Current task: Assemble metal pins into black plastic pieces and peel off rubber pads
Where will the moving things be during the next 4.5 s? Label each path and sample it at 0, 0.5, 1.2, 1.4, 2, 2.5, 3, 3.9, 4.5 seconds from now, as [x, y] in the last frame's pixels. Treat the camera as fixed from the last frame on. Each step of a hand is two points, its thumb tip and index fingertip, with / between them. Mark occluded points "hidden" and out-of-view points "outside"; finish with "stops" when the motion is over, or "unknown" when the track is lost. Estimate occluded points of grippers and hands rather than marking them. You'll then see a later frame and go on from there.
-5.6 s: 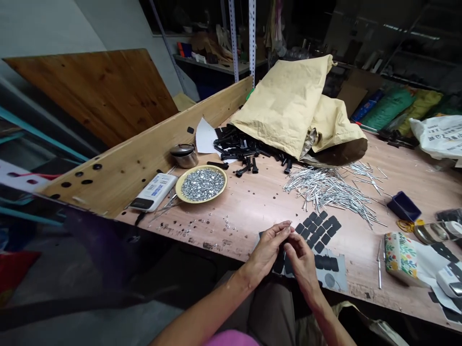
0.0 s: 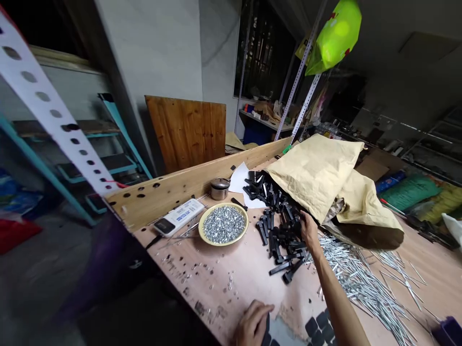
bunch of black plastic pieces: hidden [278, 264] [262, 254] [272, 253] [269, 245] [262, 238] [260, 247] [260, 247] [272, 265]
left hand: [264, 316]/[278, 313] [271, 277]/[277, 264] [263, 255]/[259, 252] [277, 259]/[277, 255] [277, 240]/[276, 238] [275, 239]/[273, 237] [273, 247]/[271, 246] [276, 252]/[272, 251] [286, 270]/[287, 267]
right hand: [302, 218]/[299, 209] [291, 257]/[290, 255] [300, 223]/[302, 224] [281, 262]/[282, 259] [290, 229]/[287, 232] [285, 228]/[286, 232] [283, 231]/[276, 225] [279, 226]/[278, 216] [282, 277]/[281, 277]

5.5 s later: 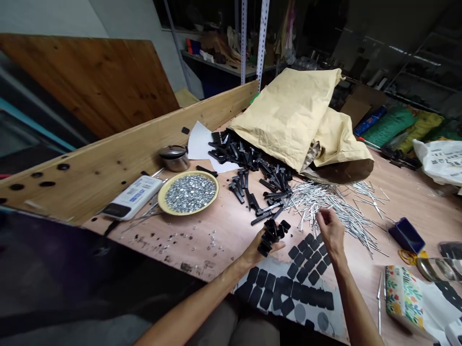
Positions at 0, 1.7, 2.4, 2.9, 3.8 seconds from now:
bunch of black plastic pieces: [273, 234] hidden [279, 235] [274, 231] [267, 222]
thin metal pin: [319, 213] [284, 222] hidden hidden hidden
thin metal pin: hidden hidden [301, 217] [294, 207] [291, 203]
right hand: [315, 212]/[316, 210] [292, 222]/[295, 218] [299, 209]/[298, 213] [296, 202]/[296, 206] [300, 195]/[309, 184]

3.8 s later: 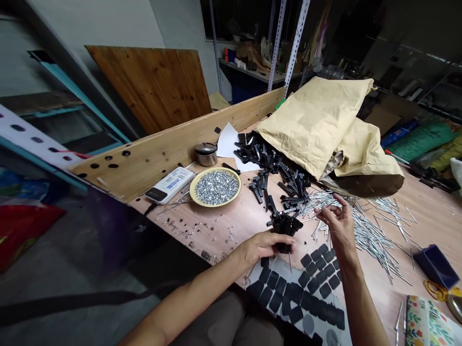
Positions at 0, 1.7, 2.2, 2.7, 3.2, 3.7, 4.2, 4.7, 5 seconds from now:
bunch of black plastic pieces: [286, 228] [292, 220] [289, 219] [297, 230] [296, 230] [300, 227] [293, 224] [296, 222] [299, 229]
thin metal pin: hidden hidden [309, 225] [318, 222] hidden hidden hidden hidden hidden
left hand: [298, 244]/[292, 243] [300, 237]/[293, 227] [300, 234]/[297, 219] [301, 243]/[302, 220] [305, 239]/[300, 219] [306, 241]/[301, 222] [304, 238]/[301, 221] [301, 240]/[302, 222] [308, 246]/[306, 230]
right hand: [323, 206]/[331, 196] [306, 234]/[304, 238] [311, 222]/[306, 222] [321, 224]/[326, 220] [323, 227]/[324, 236] [319, 235]/[318, 237] [324, 229]/[323, 231] [322, 225]/[317, 224] [310, 230]/[308, 213]

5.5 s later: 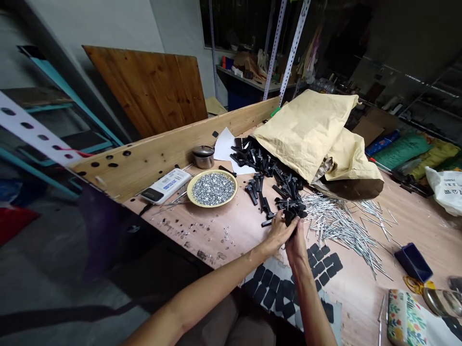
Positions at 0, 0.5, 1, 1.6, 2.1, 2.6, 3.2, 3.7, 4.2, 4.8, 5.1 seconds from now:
bunch of black plastic pieces: [293, 212] [304, 226] [324, 239] [324, 244] [270, 221] [270, 209] [273, 213] stops
black plastic piece with metal pin: hidden hidden [290, 223] [273, 216] [248, 224] [250, 213] [247, 236] [247, 236] [241, 231] hidden hidden
black plastic piece with metal pin: hidden hidden hidden hidden hidden hidden [289, 256] [297, 252] hidden hidden hidden
left hand: [299, 217]/[296, 215] [305, 228]/[304, 223] [296, 224]/[296, 218] [282, 212]/[276, 222] [261, 218]/[254, 220] [259, 208]/[253, 215] [272, 237]/[272, 246] [287, 256]/[296, 251] [235, 241]/[231, 251] [220, 232]/[218, 240] [219, 231]/[218, 240]
right hand: [300, 218]/[285, 210] [296, 226]/[298, 217] [312, 238]/[319, 239] [305, 235]/[308, 241] [265, 232]/[269, 229] [266, 219]/[276, 207] [291, 258]/[287, 250] [297, 250]/[300, 246] [252, 235]/[250, 231] [209, 189]/[211, 176] [210, 186]/[211, 183]

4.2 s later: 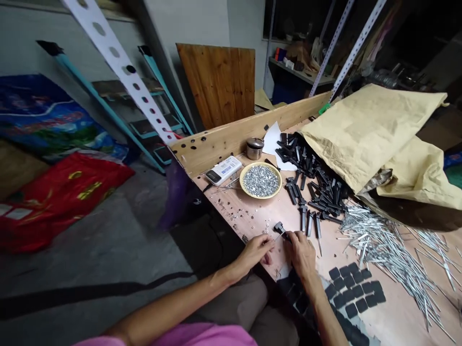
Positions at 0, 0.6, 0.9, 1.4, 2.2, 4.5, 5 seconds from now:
handful of small silver nuts: hidden hidden [261, 176] [266, 175] [292, 225] [295, 231] [295, 231]
left hand: [279, 242]/[273, 250] [264, 227]/[261, 234] [263, 226]/[261, 234] [263, 226]/[262, 234] [265, 230]/[261, 237] unknown
right hand: [290, 238]/[289, 233] [258, 184]/[260, 171] [258, 181]/[258, 178] [262, 171]/[261, 176] [291, 222]/[291, 223] unknown

